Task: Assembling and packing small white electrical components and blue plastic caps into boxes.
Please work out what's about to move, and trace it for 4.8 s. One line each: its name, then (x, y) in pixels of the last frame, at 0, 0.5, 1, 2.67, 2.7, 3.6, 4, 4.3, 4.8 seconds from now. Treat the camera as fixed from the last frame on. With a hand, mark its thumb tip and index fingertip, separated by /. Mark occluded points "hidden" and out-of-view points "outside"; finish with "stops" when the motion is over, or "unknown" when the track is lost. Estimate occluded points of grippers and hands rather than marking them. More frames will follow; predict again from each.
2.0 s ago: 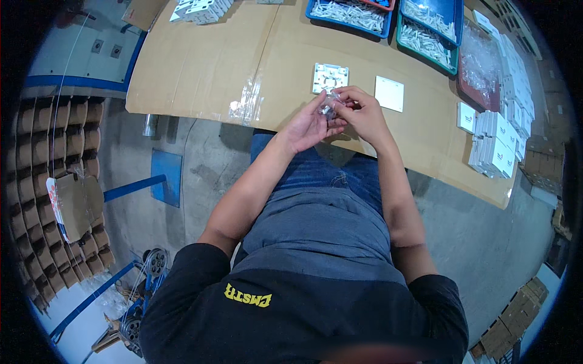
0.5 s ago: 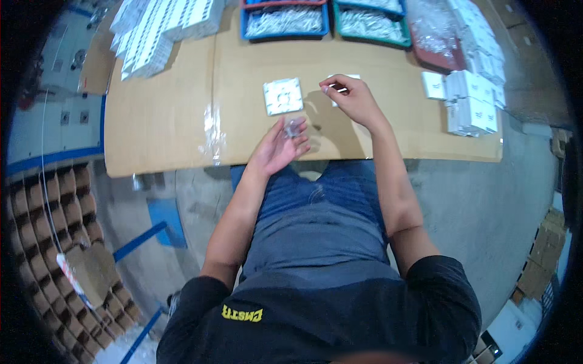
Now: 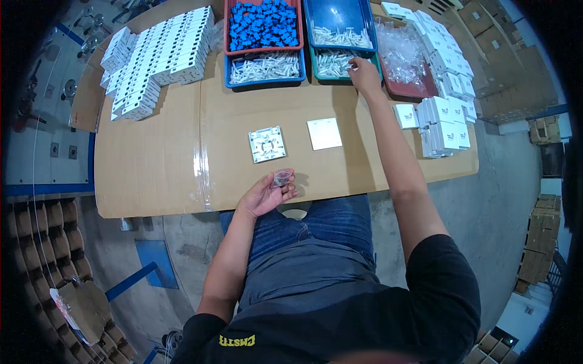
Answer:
small clear plastic bag: (281, 179) (284, 178) (284, 177) (287, 164) (287, 164) (283, 166) (283, 171) (281, 171) (278, 171)
left hand: (268, 173)/(291, 171) (270, 173)/(293, 171) (270, 172)/(293, 171) (272, 157)/(295, 154) (273, 157)/(296, 155) (267, 158)/(291, 157) (270, 161)/(291, 160) (268, 162)/(288, 161) (264, 163)/(285, 161)
right hand: (350, 70)/(350, 65) (350, 70)/(350, 65) (347, 48)/(349, 45) (305, 139)/(302, 134) (302, 143)/(300, 138) (304, 133)/(300, 132) (350, 71)/(350, 70) (354, 63)/(353, 60) (344, 67)/(344, 64)

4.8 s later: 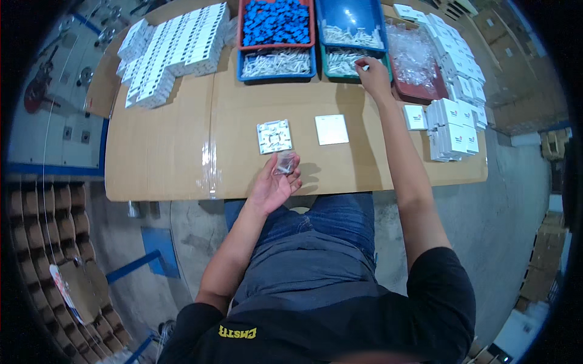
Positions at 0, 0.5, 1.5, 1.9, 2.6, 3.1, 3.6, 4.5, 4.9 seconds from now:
white plastic wall plug: (363, 67) (304, 131) (284, 151) (285, 157) hidden hidden hidden hidden hidden
white plastic wall plug: hidden hidden hidden hidden hidden hidden (297, 61) (292, 147) hidden
left hand: (272, 154)/(293, 153) (276, 149)/(301, 148) (272, 150)/(294, 150) (273, 147)/(297, 148) (274, 147)/(296, 153) (276, 156)/(300, 156) (271, 159)/(294, 157) (272, 139)/(296, 139) (275, 143)/(296, 144)
right hand: (357, 67)/(358, 64) (308, 136)/(306, 130) (288, 156)/(288, 155) (289, 163)/(285, 167) (290, 153)/(292, 151) (297, 65)/(295, 61) (296, 63)/(293, 59) (296, 136)/(297, 130) (296, 151)/(297, 146)

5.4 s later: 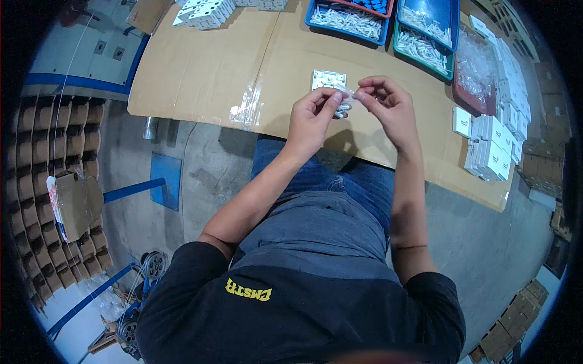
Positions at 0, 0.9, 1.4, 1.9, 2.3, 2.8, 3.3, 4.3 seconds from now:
right hand: (357, 96)/(358, 93) (355, 104)/(355, 101) (353, 105)/(352, 99) (352, 106)/(350, 102) (351, 107)/(349, 103) (348, 107)/(348, 104) stops

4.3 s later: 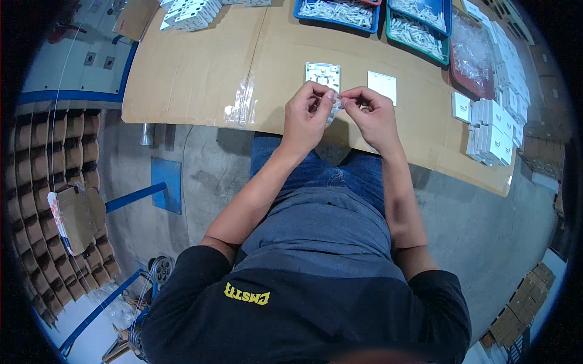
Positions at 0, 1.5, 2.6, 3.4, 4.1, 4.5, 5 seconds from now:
small clear plastic bag: (335, 106) (326, 85) (327, 80) (327, 79) (330, 88) (335, 88) (335, 88)
white square socket box base: (322, 77) (322, 77) (325, 77) (326, 77) (331, 84) stops
left hand: (333, 96)/(333, 93) (317, 86)/(320, 79) (317, 84)/(320, 79) (321, 94)/(320, 83) (321, 100)/(319, 91) (324, 102)/(318, 75) (330, 105)/(316, 67)
right hand: (343, 102)/(341, 98) (334, 86)/(332, 79) (339, 80)/(337, 77) (338, 77)/(337, 74) (346, 90)/(344, 88) (364, 89)/(361, 81) (381, 94)/(398, 92)

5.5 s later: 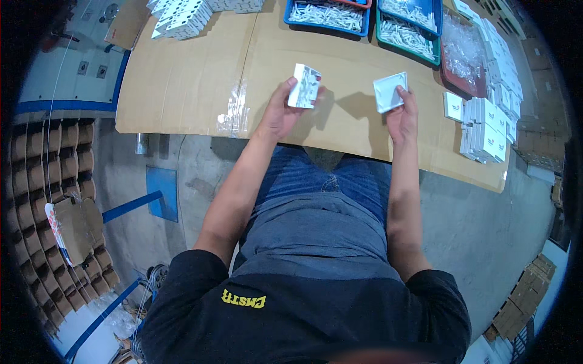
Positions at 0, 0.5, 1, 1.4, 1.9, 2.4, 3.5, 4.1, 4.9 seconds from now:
small clear plastic bag: (308, 88) (316, 103) (323, 109) hidden hidden hidden hidden (325, 117) (325, 115)
white square socket box base: (305, 86) (315, 104) (321, 110) (321, 110) (319, 110) (317, 110) (321, 119) stops
white square cover plate: (391, 93) (376, 97) (353, 99) (328, 109) (325, 110) (324, 111) (331, 112) (332, 96) (324, 95)
left hand: (297, 81)/(311, 73) (296, 87)/(324, 84) (302, 91)/(332, 95) (310, 94)/(331, 97) (308, 94)/(329, 97) (305, 95)/(329, 98) (294, 92)/(335, 98) (300, 96)/(336, 97) (308, 98)/(337, 95)
right hand: (397, 90)/(398, 84) (401, 86)/(371, 71) (349, 104)/(347, 81) (318, 126)/(318, 96) (315, 130)/(313, 98) (316, 136)/(312, 102) (327, 125)/(321, 98) (328, 93)/(318, 93) (326, 86)/(320, 102)

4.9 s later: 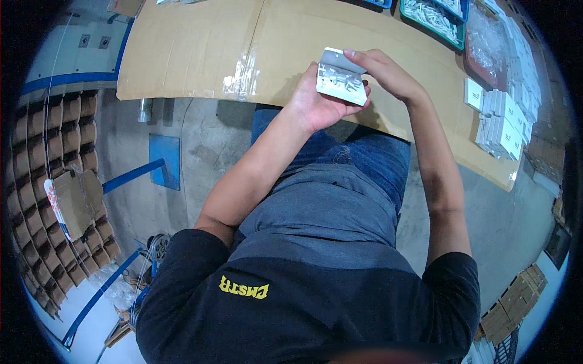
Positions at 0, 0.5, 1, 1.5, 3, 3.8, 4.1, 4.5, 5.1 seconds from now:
white square socket box base: (342, 85) (341, 81) (337, 84) (336, 86) (337, 93) (330, 64) (337, 67) (336, 70) (333, 74)
white square cover plate: (343, 61) (346, 58) (336, 66) (335, 69) (342, 79) (343, 72) (346, 76) stops
left hand: (324, 64)/(356, 64) (319, 60)/(354, 61) (315, 61)/(349, 62) (320, 61)/(347, 61) (314, 53)/(351, 61) (313, 52)/(350, 62) (323, 58)/(353, 68) (327, 62)/(353, 70) (325, 66)/(347, 69)
right hand: (346, 51)/(337, 69) (352, 53)/(339, 61) (341, 61)/(325, 63) (346, 62)/(327, 60) (339, 99)/(330, 65) (350, 86)/(356, 52) (332, 97)/(352, 47) (332, 101)/(345, 50) (334, 105)/(338, 54)

